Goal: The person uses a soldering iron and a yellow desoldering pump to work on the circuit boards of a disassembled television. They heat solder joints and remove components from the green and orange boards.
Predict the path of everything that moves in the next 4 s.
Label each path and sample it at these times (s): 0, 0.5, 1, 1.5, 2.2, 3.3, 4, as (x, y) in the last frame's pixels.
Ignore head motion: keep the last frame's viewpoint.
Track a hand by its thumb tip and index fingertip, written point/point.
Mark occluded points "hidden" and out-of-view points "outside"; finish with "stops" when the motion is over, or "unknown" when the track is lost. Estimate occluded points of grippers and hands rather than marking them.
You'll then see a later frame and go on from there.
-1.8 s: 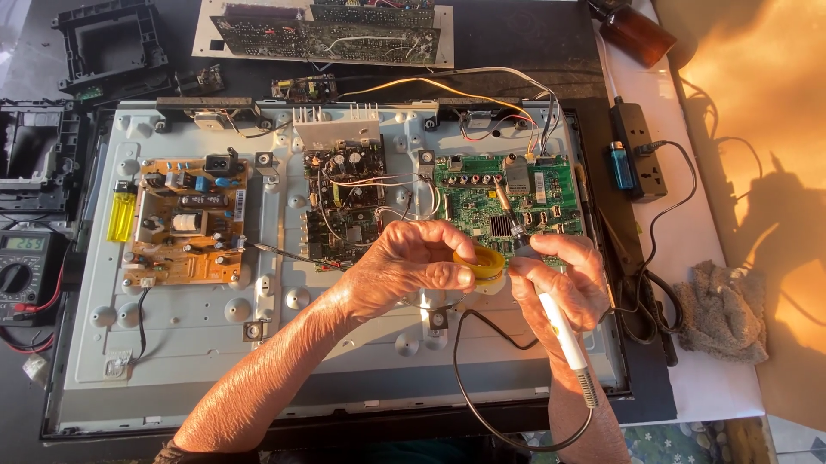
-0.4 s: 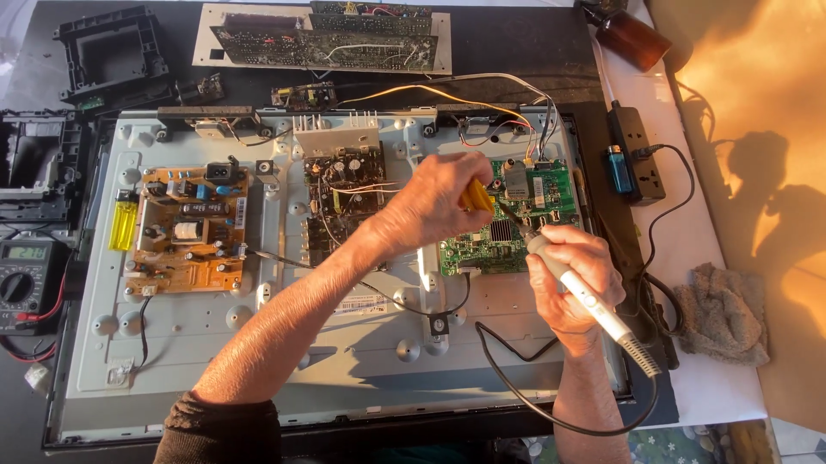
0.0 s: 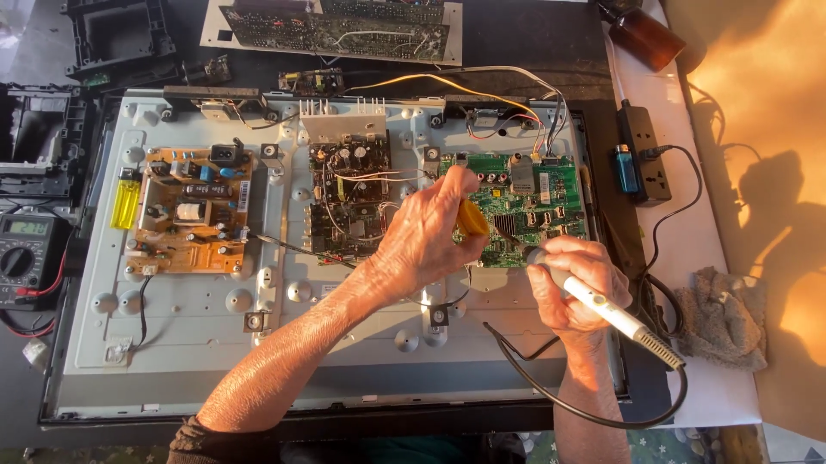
white soldering iron: (583, 293) (570, 299) stops
yellow solder spool: (471, 219) (461, 240) (467, 245) (470, 249) stops
left hand: (477, 239)/(474, 187) (464, 261)/(459, 211) (467, 262)/(471, 226) (473, 260)/(477, 231) (474, 257)/(477, 235) stops
right hand: (531, 261)/(552, 259) (518, 267)/(534, 270) stops

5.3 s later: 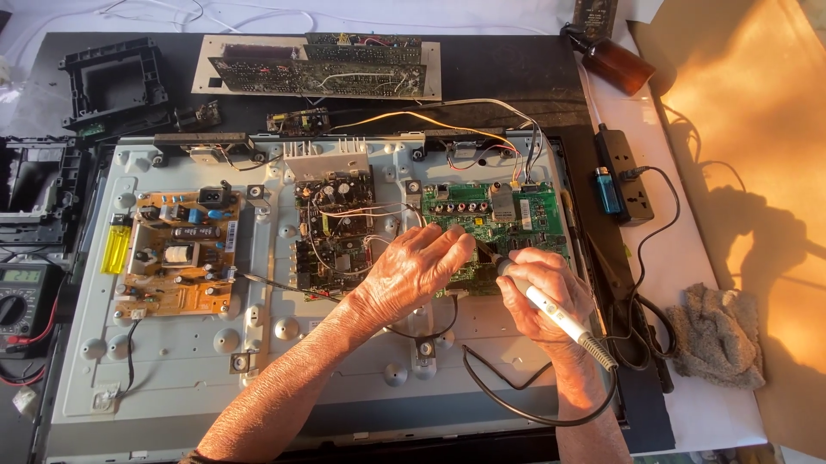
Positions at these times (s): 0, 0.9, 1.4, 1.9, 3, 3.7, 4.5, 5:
white soldering iron: (542, 302) (535, 294) (535, 293) (546, 311) (542, 318) (535, 315) stops
right hand: (500, 277)/(511, 271) (498, 277)/(508, 272) (500, 275)/(509, 272) (518, 281)/(517, 281) (511, 280)/(512, 288) (504, 279)/(506, 287) stops

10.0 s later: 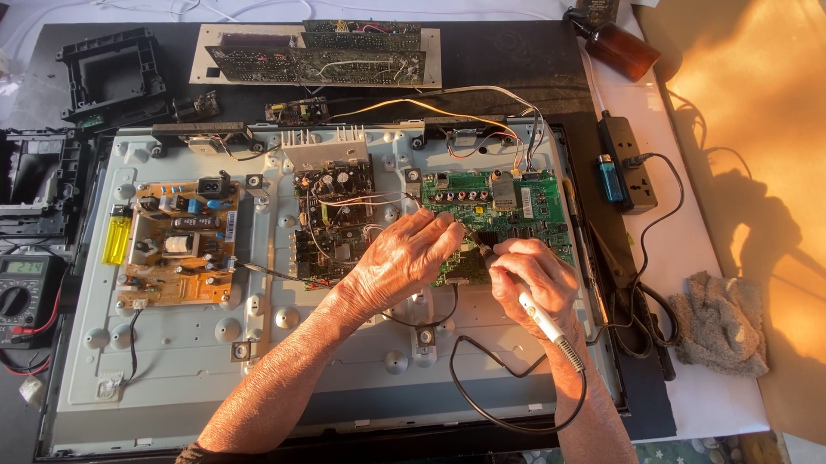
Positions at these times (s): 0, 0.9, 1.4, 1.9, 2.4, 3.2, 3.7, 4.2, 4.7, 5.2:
left hand: (436, 237)/(460, 230) (427, 238)/(456, 225) (426, 240)/(457, 225) (429, 239)/(454, 225) (427, 239)/(453, 225) (422, 241)/(452, 223) (421, 238)/(451, 223) (428, 237)/(452, 226) (442, 246)/(464, 235) (454, 243)/(467, 233)
right hand: (492, 267)/(499, 271) (489, 269)/(495, 269) (485, 270)/(492, 269) (484, 271)/(490, 270) (485, 270)/(490, 270) (482, 274)/(488, 271) (482, 273)/(488, 271) (499, 265)/(503, 266) (510, 265)/(514, 274) (499, 263)/(507, 270)

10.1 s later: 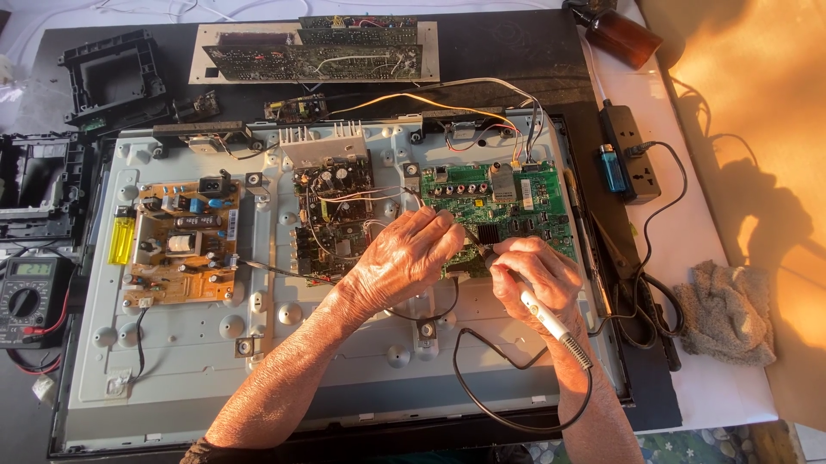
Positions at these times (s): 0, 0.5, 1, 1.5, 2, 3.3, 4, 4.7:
white soldering iron: (525, 296) (543, 301) (535, 301) (538, 301) (537, 300) (530, 298) (540, 301) (539, 301)
right hand: (494, 265)/(502, 270) (515, 262)/(513, 270) (505, 263)/(507, 271) (507, 263)/(510, 271) (509, 262)/(512, 271) (499, 262)/(505, 270) (515, 265)/(517, 275) (511, 263)/(515, 275)

